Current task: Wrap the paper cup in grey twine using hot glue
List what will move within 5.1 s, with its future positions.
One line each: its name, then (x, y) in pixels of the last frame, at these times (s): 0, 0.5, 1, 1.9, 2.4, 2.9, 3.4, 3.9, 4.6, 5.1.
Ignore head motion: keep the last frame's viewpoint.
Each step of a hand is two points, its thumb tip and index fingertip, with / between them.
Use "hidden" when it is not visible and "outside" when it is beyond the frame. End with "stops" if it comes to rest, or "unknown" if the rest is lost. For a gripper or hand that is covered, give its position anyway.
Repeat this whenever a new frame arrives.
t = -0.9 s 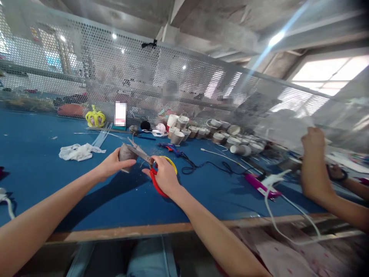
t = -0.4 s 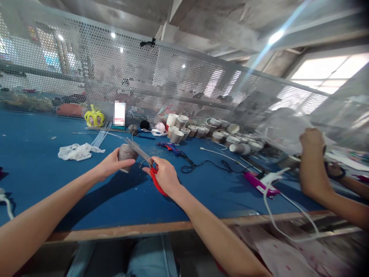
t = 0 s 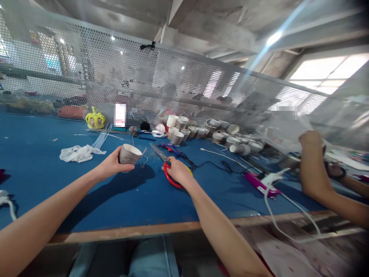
twine-wrapped paper cup: (130, 155) (132, 159) (133, 162) (118, 150) (127, 154) (132, 158) stops
red and yellow scissors: (168, 164) (178, 171) stops
white lace strip: hidden hidden hidden hidden hidden (95, 150) (112, 147) (122, 199) (138, 168) (130, 178)
pile of white lace: (78, 154) (78, 154) (78, 154) (78, 154) (78, 154) (72, 153) (91, 158) stops
grey twine strand: (143, 157) (143, 157) (143, 157) (145, 161) (132, 138) (145, 143) stops
left hand: (135, 166)/(132, 151) (138, 171)/(135, 151) (139, 171)/(137, 157) (126, 156)/(116, 146) (132, 164)/(124, 148) (99, 150)/(100, 150) (115, 139)/(112, 139) (146, 172)/(141, 172) (141, 175)/(143, 173) (120, 177)/(109, 186)
right hand: (163, 166)/(167, 161) (139, 161)/(139, 161) (142, 159)/(138, 160) (138, 183)/(141, 186) (124, 156)/(129, 139) (127, 161)/(132, 142) (136, 150)/(135, 136) (141, 167)/(140, 169) (151, 157)/(153, 160) (147, 180)/(149, 178)

